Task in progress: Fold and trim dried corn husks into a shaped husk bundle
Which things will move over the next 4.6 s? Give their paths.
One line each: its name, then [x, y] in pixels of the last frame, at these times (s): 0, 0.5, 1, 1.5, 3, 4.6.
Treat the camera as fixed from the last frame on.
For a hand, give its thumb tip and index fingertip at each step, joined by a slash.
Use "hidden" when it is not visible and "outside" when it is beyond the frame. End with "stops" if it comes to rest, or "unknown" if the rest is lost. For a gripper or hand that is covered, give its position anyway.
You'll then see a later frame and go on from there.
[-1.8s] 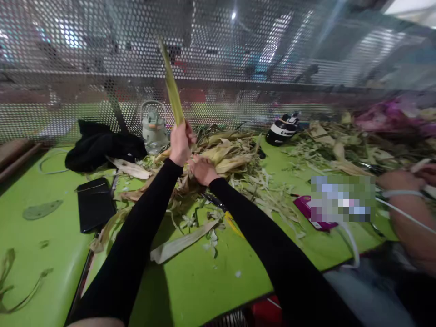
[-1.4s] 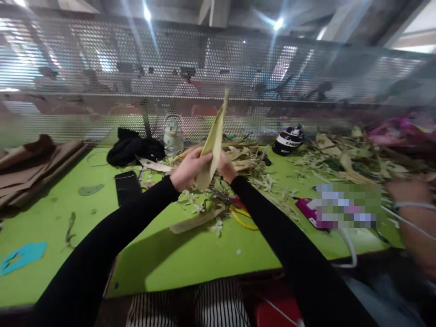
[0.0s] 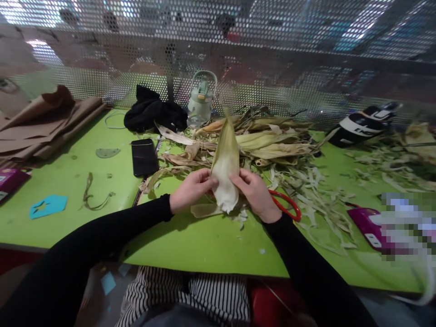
pale green corn husk: [226, 165] [220, 167] [220, 169] [220, 171] [223, 175] [215, 169]
right hand: [228, 172]/[226, 177] [219, 181]/[220, 182] [219, 182]/[221, 182] [218, 182]/[218, 180] [219, 185]/[218, 183] [229, 179]/[222, 177]

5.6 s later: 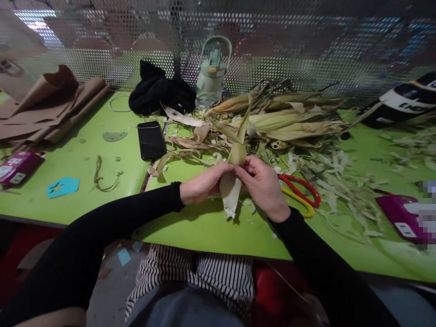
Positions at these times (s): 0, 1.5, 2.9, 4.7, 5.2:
pale green corn husk: [236, 163] [215, 157] [236, 164] [254, 147] [226, 136]
red and yellow handled scissors: [292, 191] [292, 191] [292, 191] [297, 226] [286, 204]
left hand: [235, 167]/[240, 176] [216, 131]/[225, 138] [235, 171]/[228, 173] [241, 157]/[235, 162] [228, 147]/[222, 151]
right hand: [230, 164]/[235, 168] [215, 186]/[211, 187] [238, 160]/[239, 167] [276, 230]/[283, 223] [274, 209]/[287, 207]

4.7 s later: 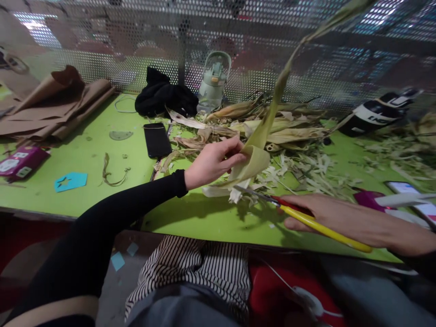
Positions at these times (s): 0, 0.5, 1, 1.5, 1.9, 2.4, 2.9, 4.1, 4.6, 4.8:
pale green corn husk: [256, 145] [230, 136] [242, 153] [234, 154] [235, 157] [234, 159] [228, 165] [206, 138] [236, 164] [230, 163]
red and yellow handled scissors: [293, 211] [282, 196] [286, 188] stops
left hand: [245, 154]/[239, 159] [231, 147]/[227, 150] [240, 165]/[234, 167] [230, 165]/[226, 166] [228, 168]/[225, 171] [228, 170]/[225, 172] [230, 172]/[228, 173] [206, 146]/[205, 148] [232, 169]/[225, 171] [234, 176]/[227, 174]
right hand: [275, 217]/[280, 213] [271, 202]/[281, 202] [242, 163]/[242, 163] [232, 162]/[235, 165] [230, 169]/[231, 169] [231, 170]/[233, 173] [226, 173]/[226, 173] unknown

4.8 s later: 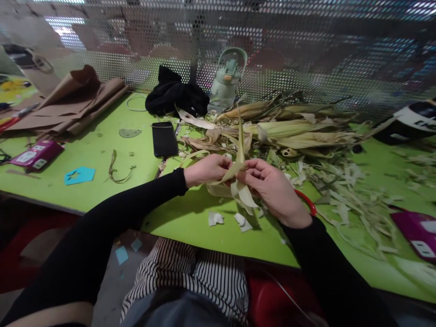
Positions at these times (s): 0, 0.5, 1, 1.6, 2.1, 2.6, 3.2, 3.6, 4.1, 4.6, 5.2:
pale green corn husk: [238, 168] [243, 167] [242, 168] [244, 166] [233, 155] [235, 157] [229, 159] [228, 158] [214, 195] [231, 208] [238, 194]
left hand: [242, 183]/[235, 180] [244, 183]/[238, 180] [243, 181]/[240, 182] [245, 182]/[246, 180] [242, 164]/[235, 160] [240, 164]/[239, 161] [242, 152]/[248, 163] [219, 134]/[241, 150] [255, 166]/[258, 164] [276, 189]/[270, 206] [269, 182]/[261, 191]
right hand: [234, 172]/[239, 169] [239, 167]/[247, 170] [239, 168]/[247, 173] [241, 167]/[251, 173] [235, 170]/[233, 170] [227, 182]/[226, 175] [236, 172]/[234, 177] [249, 167]/[251, 171] [250, 190]/[251, 194] [267, 172]/[265, 166] [267, 173]/[265, 165]

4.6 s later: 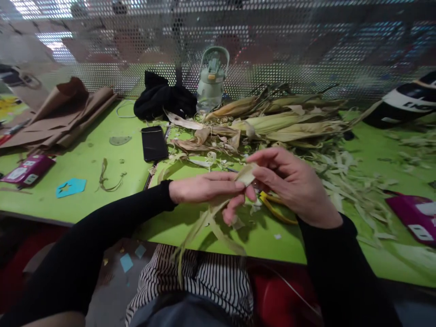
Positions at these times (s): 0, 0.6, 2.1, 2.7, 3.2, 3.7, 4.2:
pale green corn husk: [217, 207] [224, 192] [223, 193] [256, 175] [259, 172] [266, 175] [241, 134]
left hand: [256, 184]/[254, 201] [252, 178]/[248, 187] [246, 175]/[243, 188] [249, 189]/[250, 205] [245, 182]/[243, 203] [244, 191]/[236, 204] [230, 156]/[220, 170]
right hand: [249, 168]/[247, 162] [251, 168]/[247, 160] [245, 165]/[241, 160] [285, 141]/[285, 147] [290, 136]/[291, 145] [304, 139]/[301, 147] [292, 134]/[290, 141]

